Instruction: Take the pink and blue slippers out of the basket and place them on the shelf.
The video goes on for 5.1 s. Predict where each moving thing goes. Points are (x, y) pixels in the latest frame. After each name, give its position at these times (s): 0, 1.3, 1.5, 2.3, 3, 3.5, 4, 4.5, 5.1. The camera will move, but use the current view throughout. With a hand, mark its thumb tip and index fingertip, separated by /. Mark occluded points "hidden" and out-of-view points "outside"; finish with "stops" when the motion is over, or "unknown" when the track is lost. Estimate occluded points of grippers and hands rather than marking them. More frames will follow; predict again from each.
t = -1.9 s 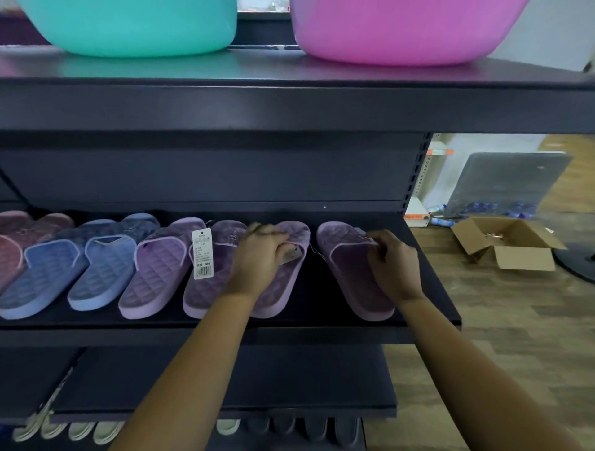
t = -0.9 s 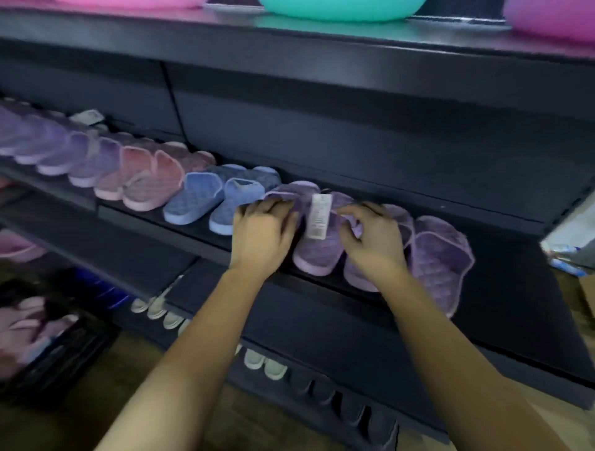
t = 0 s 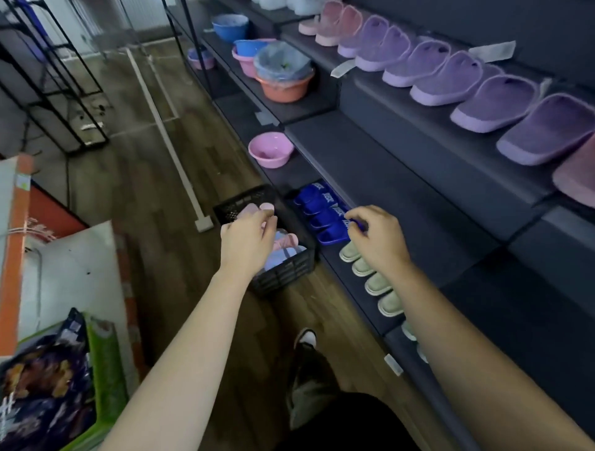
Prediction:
pair of pink slippers: hidden (259, 202) (259, 202) (270, 229) (267, 228) (262, 219) (257, 211) (242, 147) (254, 98)
light blue quilted slipper: hidden (272, 242) (272, 242) (272, 242) (277, 251) (280, 255) (275, 250) (263, 182) (296, 139)
light blue quilted slipper: hidden hidden (291, 236) (291, 236) (273, 250) (274, 254) (269, 248) (261, 180) (285, 145)
left hand: (272, 217)/(272, 213) (253, 175)/(256, 179) (253, 202)/(257, 203) (272, 225)/(281, 225) (277, 230)/(278, 231) (269, 221)/(268, 224) (266, 214)/(265, 216) (256, 150)/(259, 155) (277, 95)/(280, 103)
right hand: (354, 224)/(345, 216) (279, 200)/(280, 199) (277, 221)/(279, 219) (282, 251)/(283, 247) (289, 251)/(300, 249) (294, 250)/(299, 245) (285, 245)/(293, 242) (272, 178)/(281, 181) (309, 129)/(315, 130)

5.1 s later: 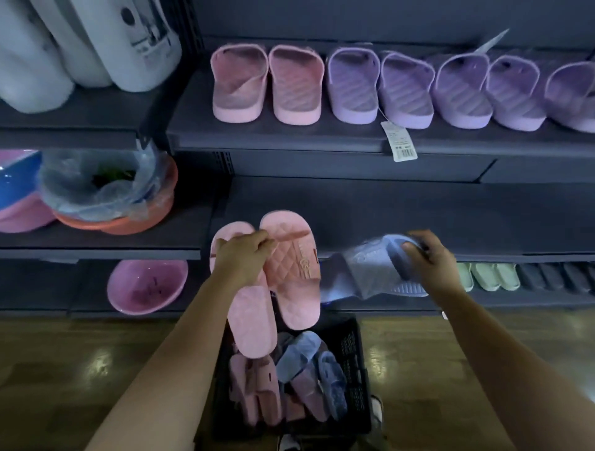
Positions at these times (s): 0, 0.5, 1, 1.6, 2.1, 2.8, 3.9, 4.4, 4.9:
pair of pink slippers: (270, 279) (290, 237) (294, 236) (294, 229) (270, 217) (260, 212) stops
light blue quilted slipper: (374, 268) (378, 209) (378, 210) (379, 206) (379, 206) (379, 206) (386, 204) (371, 223) (341, 200)
light blue quilted slipper: (358, 286) (379, 233) (373, 233) (383, 232) (383, 232) (383, 232) (334, 204) (327, 220) (327, 228)
left hand: (271, 237)/(270, 241) (294, 200)/(290, 200) (299, 203)/(292, 203) (297, 258)/(282, 235) (267, 242)/(255, 218) (307, 220)/(294, 209) (340, 201)/(337, 214) (334, 221)/(336, 231) (310, 203)/(308, 209)
right hand: (403, 245)/(404, 238) (409, 215)/(412, 214) (400, 219)/(413, 216) (304, 252)/(310, 239) (281, 235)/(297, 212) (339, 214)/(336, 207) (407, 197)/(408, 192) (400, 199)/(408, 213) (385, 196)/(380, 201)

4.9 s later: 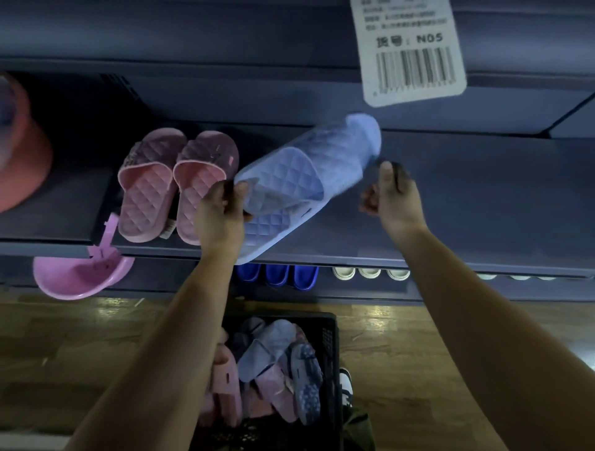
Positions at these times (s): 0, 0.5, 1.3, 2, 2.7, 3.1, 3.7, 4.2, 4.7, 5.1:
light blue quilted slipper: (307, 169) (251, 163) (285, 196) (274, 202) (269, 185) (262, 182) (261, 187) stops
light blue quilted slipper: (274, 223) (290, 207) (342, 198) (327, 194) (317, 187) (309, 189) stops
left hand: (240, 178)/(241, 187) (205, 200)/(216, 214) (273, 229)/(275, 254) (294, 254)/(278, 226) (284, 235)/(265, 203) (276, 229)/(258, 198) (229, 316)/(234, 298) (192, 392)/(185, 378) (200, 382)/(192, 375) (202, 375)/(201, 369)
right hand: (383, 166)/(372, 177) (304, 201)/(318, 179) (379, 190)/(373, 170) (307, 200)/(297, 182) (297, 241)/(305, 210) (294, 242)/(298, 225) (290, 326)/(289, 314) (275, 388)/(275, 379) (283, 360)/(281, 355) (292, 356)/(293, 345)

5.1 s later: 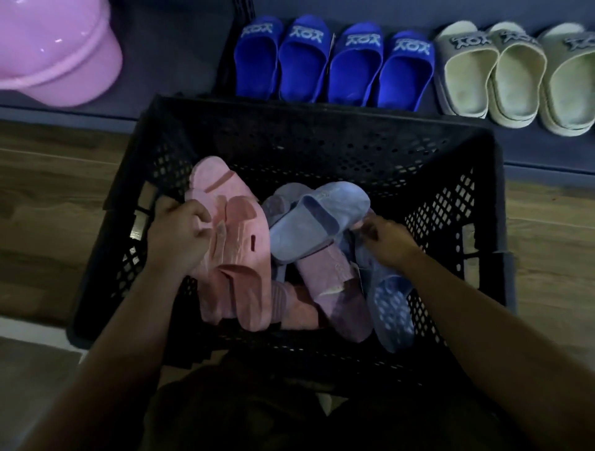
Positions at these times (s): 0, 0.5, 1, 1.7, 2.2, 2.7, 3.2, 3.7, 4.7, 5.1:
pair of pink slippers: (234, 260) (230, 264) (224, 263) hidden hidden hidden hidden hidden hidden outside
left hand: (207, 230)/(206, 218) (215, 231)/(225, 209) (238, 221)/(234, 226) unknown
right hand: (365, 234)/(364, 223) (391, 197)/(386, 193) (357, 200)/(352, 206) unknown

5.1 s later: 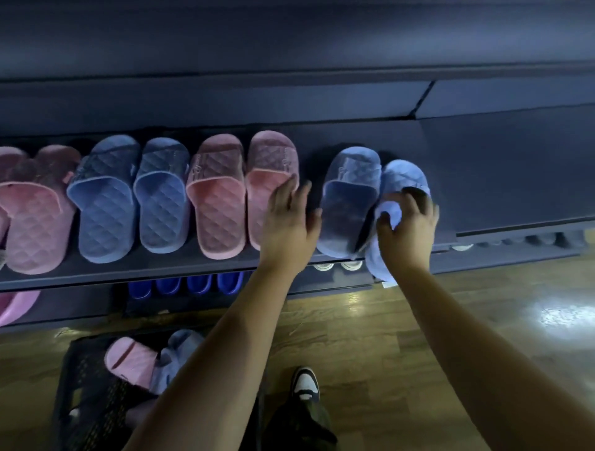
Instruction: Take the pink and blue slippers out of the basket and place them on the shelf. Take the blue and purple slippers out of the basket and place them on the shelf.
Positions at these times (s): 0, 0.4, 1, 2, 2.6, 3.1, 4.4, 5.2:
pair of light blue slippers: (375, 209) (376, 206) (350, 187) hidden hidden hidden hidden hidden
pair of light blue slippers with tag: (177, 358) (177, 358) (177, 358) (177, 358) (177, 358) (177, 358) (188, 356) (145, 365)
purple quilted slipper: hidden hidden hidden (208, 396) (208, 396) (208, 396) (197, 405) (197, 410)
left hand: (317, 209)/(305, 187) (358, 234)/(328, 194) (338, 217)/(310, 190) (82, 405)/(89, 393) (140, 393)/(138, 406) (150, 385)/(150, 396) (185, 346)/(184, 335) (138, 364)/(131, 358)
right hand: (387, 215)/(386, 198) (391, 234)/(417, 200) (375, 205)/(391, 166) (178, 391)/(177, 373) (202, 374)/(205, 366) (196, 380)/(191, 376) (195, 386)/(203, 386) (203, 365)/(212, 368)

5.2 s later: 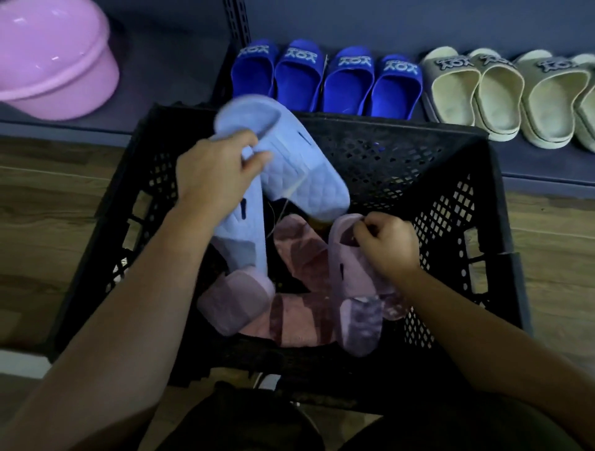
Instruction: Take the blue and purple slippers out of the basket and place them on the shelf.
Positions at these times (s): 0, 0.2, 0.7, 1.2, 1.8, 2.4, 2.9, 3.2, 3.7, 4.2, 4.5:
pair of light blue slippers with tag: (265, 181) (234, 156) (215, 162) (224, 167) (239, 214) (233, 221) (236, 220) (236, 221) (238, 219) stops
purple quilted slipper: (356, 284) (368, 278) (352, 246) stops
purple quilted slipper: (236, 299) (236, 299) (236, 299) (280, 288) (333, 251) (342, 218) (341, 302) (346, 305) (345, 300) (344, 302) (349, 300)
left hand: (271, 149)/(254, 145) (225, 119)/(208, 113) (195, 122)/(179, 120) (197, 130)/(186, 129) (239, 177)/(229, 183) (226, 189)/(215, 186) (226, 188)/(217, 189) (228, 187)/(219, 191) (229, 184)/(228, 190) stops
right hand: (357, 221)/(365, 235) (366, 213)/(373, 229) (291, 247)/(298, 253) (319, 253)/(308, 243) (351, 202)/(342, 202) (378, 159)/(352, 157) (377, 328)/(343, 308) (334, 228)/(340, 230) (325, 240)/(330, 246) (318, 251)/(323, 244) (326, 243)/(330, 242)

